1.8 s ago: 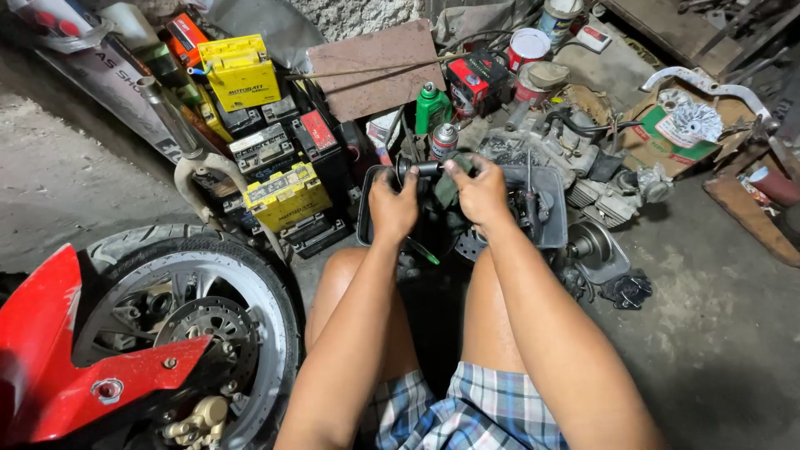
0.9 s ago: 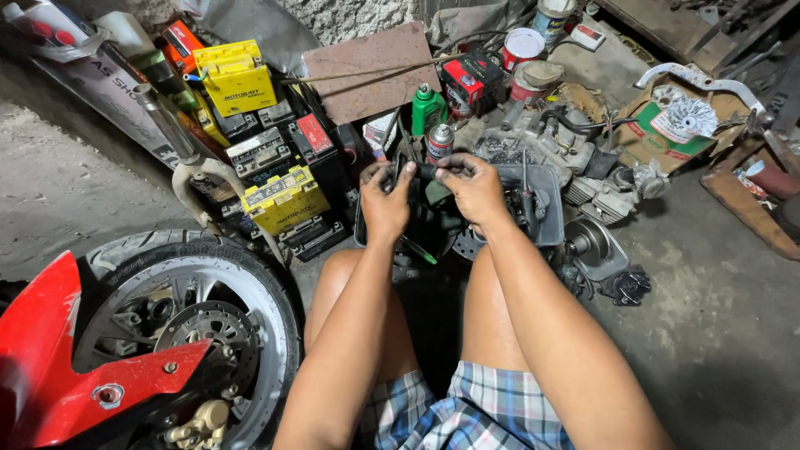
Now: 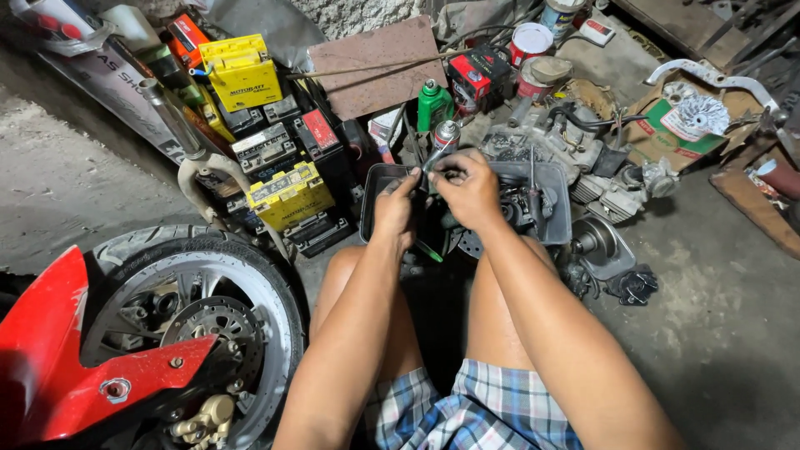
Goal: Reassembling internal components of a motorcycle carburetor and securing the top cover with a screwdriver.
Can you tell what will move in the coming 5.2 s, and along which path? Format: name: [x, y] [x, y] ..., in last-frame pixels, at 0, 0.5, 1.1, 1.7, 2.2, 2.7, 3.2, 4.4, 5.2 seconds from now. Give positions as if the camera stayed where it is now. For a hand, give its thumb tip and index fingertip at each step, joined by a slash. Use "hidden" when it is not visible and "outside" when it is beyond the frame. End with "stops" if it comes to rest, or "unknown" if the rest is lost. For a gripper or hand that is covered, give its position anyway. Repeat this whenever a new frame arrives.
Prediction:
carburetor slide with black rubber diaphragm: [431, 162] [429, 156] [431, 151] [435, 163] [438, 146] [443, 153] [441, 160] [457, 149] [533, 133]
left hand: [421, 168]/[420, 176] [419, 168]/[417, 173] [422, 165]/[418, 170] [423, 166]/[418, 162] [422, 166]/[409, 149] [451, 181]/[435, 159] [421, 162]/[424, 161] [463, 168]/[454, 159] [520, 156]/[512, 140]
right hand: [430, 176]/[437, 166] [463, 156]/[466, 154] [462, 182]/[463, 181] [440, 181]/[446, 157] [447, 174]/[459, 156] [452, 177]/[449, 149] [452, 181]/[453, 153] [456, 179]/[459, 162] [526, 162]/[535, 144]

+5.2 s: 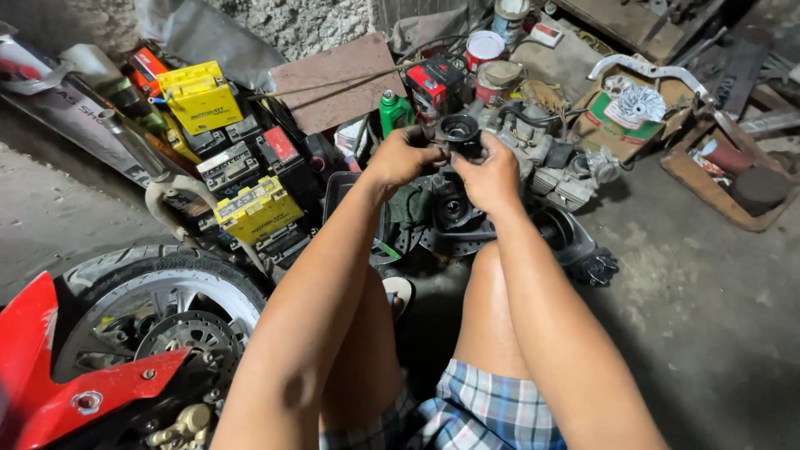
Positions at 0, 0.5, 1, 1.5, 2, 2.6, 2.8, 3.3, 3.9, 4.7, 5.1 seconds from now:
carburetor slide with black rubber diaphragm: [459, 131] [487, 143] [496, 148] [489, 145] [475, 141] [456, 142] [454, 136] [449, 127] [429, 125] [414, 127] [414, 130]
metal carburetor body: [451, 206] [454, 210] [456, 207] [461, 199] [452, 187] [446, 173] [446, 172] [439, 158] [427, 147] [405, 137] [401, 137]
left hand: [449, 153]/[443, 139] [439, 197]/[442, 182] [448, 201]/[447, 196] [454, 193]/[443, 188] [443, 160]/[436, 160] [437, 153]/[433, 159] [439, 148]/[436, 156] [434, 136]/[432, 146] [412, 130]/[412, 137] [385, 123]/[391, 132] [367, 106]/[376, 130]
right hand: [455, 158]/[463, 141] [469, 162]/[480, 147] [475, 172]/[488, 155] [469, 165]/[480, 150] [456, 165]/[465, 148] [445, 167]/[455, 148] [446, 164]/[456, 139] [445, 149]/[459, 110] [427, 147]/[459, 96] [402, 156]/[419, 111] [403, 155]/[422, 105]

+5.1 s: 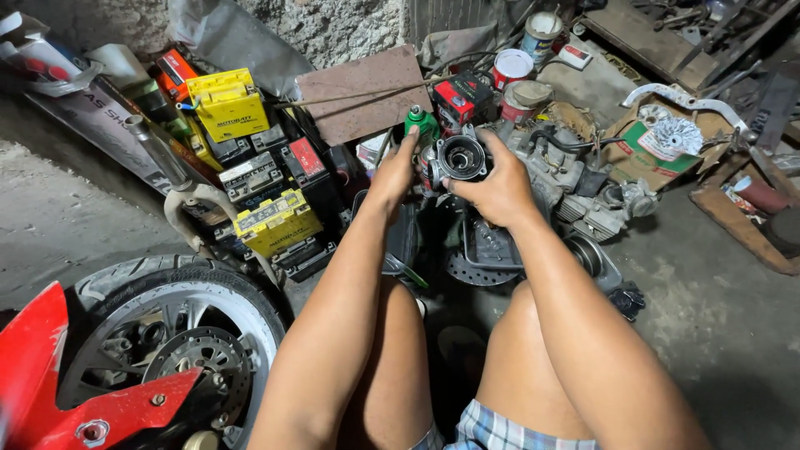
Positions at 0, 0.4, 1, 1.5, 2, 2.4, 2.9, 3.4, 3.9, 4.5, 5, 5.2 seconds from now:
carburetor slide with black rubber diaphragm: [460, 157] [449, 159] [438, 163] [429, 164] [441, 167] [441, 169] [428, 158] [428, 153] [428, 154] [440, 161] [437, 157] [436, 152]
metal carburetor body: [452, 167] [446, 169] [435, 173] [429, 174] [438, 176] [440, 177] [430, 173] [429, 173] [427, 172] [437, 170] [435, 167] [434, 163]
left hand: [416, 131]/[417, 154] [437, 133]/[434, 152] [427, 133]/[421, 161] [425, 144]/[423, 152] [426, 145]/[419, 151] [420, 150]/[414, 155] [424, 144]/[420, 151] [423, 148]/[425, 155] [431, 144]/[432, 157] [421, 145]/[413, 155] [419, 138]/[418, 151] [416, 136]/[413, 148]
right hand: [447, 183]/[469, 131] [438, 187]/[458, 136] [428, 187]/[452, 142] [430, 177]/[442, 131] [448, 156]/[444, 147] [439, 155]/[433, 150] [437, 169]/[432, 161] [435, 172]/[432, 163] [441, 165]/[438, 160] [453, 152]/[456, 144] [460, 156]/[465, 155] [459, 156]/[465, 156]

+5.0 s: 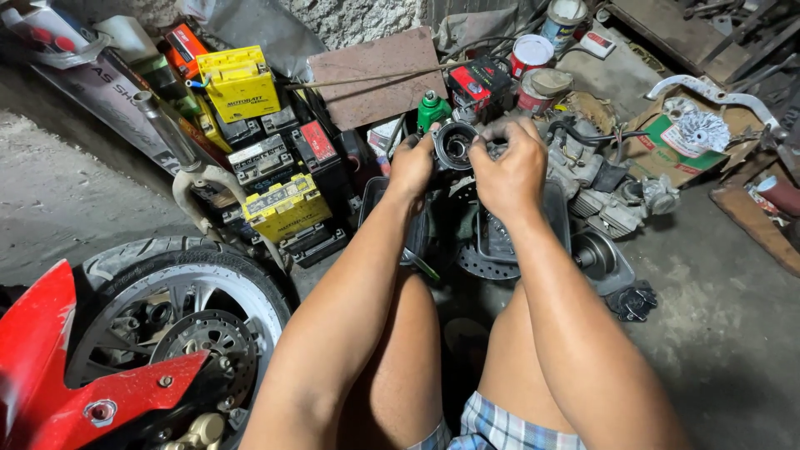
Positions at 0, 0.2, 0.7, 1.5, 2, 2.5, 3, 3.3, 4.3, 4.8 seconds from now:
carburetor slide with black rubber diaphragm: [456, 145] [455, 139] [454, 141] [451, 135] [445, 135] [452, 141] [450, 135] [445, 136] [460, 133] [482, 129]
metal carburetor body: [452, 155] [451, 150] [450, 151] [449, 144] [444, 141] [451, 146] [449, 143] [444, 144] [460, 156] [481, 150]
left hand: [438, 124]/[435, 137] [435, 121]/[430, 134] [433, 119]/[429, 129] [416, 119]/[415, 129] [426, 120]/[425, 128] [435, 117]/[435, 129] [439, 119]/[439, 126] [448, 121]/[449, 125] [454, 115]/[456, 140] [483, 123]/[459, 148]
right hand: [481, 144]/[486, 144] [480, 144]/[486, 144] [479, 140]/[485, 140] [473, 145]/[478, 149] [499, 123]/[495, 120] [483, 126]/[483, 127] [487, 123]/[481, 118] [481, 126]/[474, 117] [476, 127]/[480, 123] [496, 123]/[508, 125]

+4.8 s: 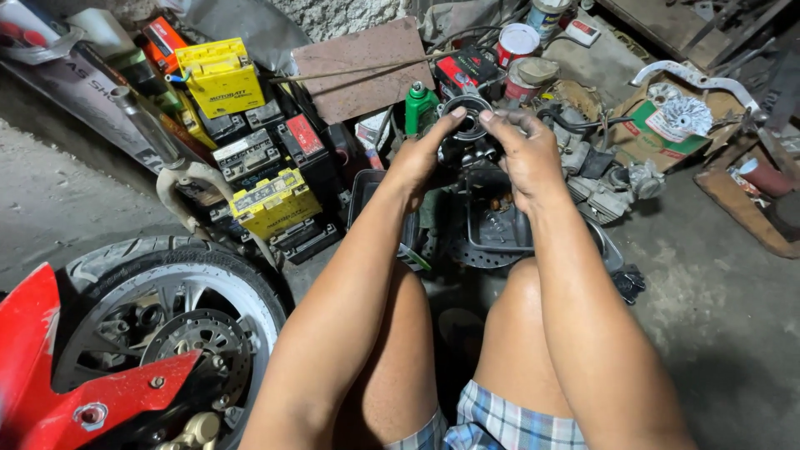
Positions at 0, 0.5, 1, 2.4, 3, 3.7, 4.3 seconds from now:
carburetor slide with black rubber diaphragm: [466, 117] [483, 116] [472, 114] [462, 112] [481, 120] stops
metal coil spring: hidden hidden hidden hidden [537, 94] [490, 99] [480, 108]
left hand: [467, 111]/[444, 138] [484, 101]/[474, 131] [463, 101]/[466, 119] [454, 96]/[459, 112] [467, 109]/[462, 120] [473, 98]/[470, 112] [471, 98]/[468, 110]
right hand: [480, 111]/[492, 113] [545, 99]/[516, 114] [495, 180]/[511, 169] [471, 204]/[484, 196] [527, 100]/[543, 83] [483, 113]/[493, 89] [491, 97]/[491, 98]

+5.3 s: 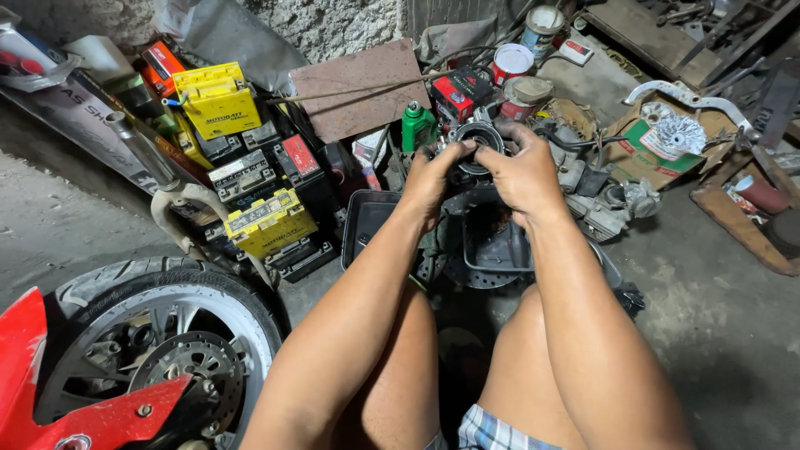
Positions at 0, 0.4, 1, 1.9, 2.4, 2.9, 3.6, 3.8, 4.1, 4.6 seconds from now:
carburetor slide with black rubber diaphragm: [476, 148] [470, 145] [456, 140] [451, 141] [453, 145] [457, 144] hidden hidden hidden hidden
metal carburetor body: [472, 160] [470, 160] [454, 157] [448, 162] stops
metal coil spring: [476, 146] [472, 143] [457, 135] [453, 132] [457, 138] [458, 139] hidden hidden hidden hidden
round black carburetor cover: [480, 209] [480, 209] [477, 202] [500, 146] [493, 138] [492, 139] [472, 142] [472, 142] [472, 139] [465, 144]
left hand: [475, 140]/[454, 144] [465, 135]/[461, 143] [453, 130]/[454, 144] [428, 141]/[426, 155] [448, 139]/[444, 157] [454, 137]/[455, 155] [440, 150]/[425, 160] [436, 151]/[421, 159] [433, 148]/[422, 156] [433, 120]/[456, 144]
right hand: [481, 147]/[495, 126] [493, 116]/[488, 130] [484, 223]/[500, 209] [512, 171]/[517, 157] [493, 163]/[497, 148] [477, 159]/[506, 111] [463, 165]/[468, 115] [466, 169]/[464, 117] [467, 170]/[474, 115] [459, 173]/[467, 121]

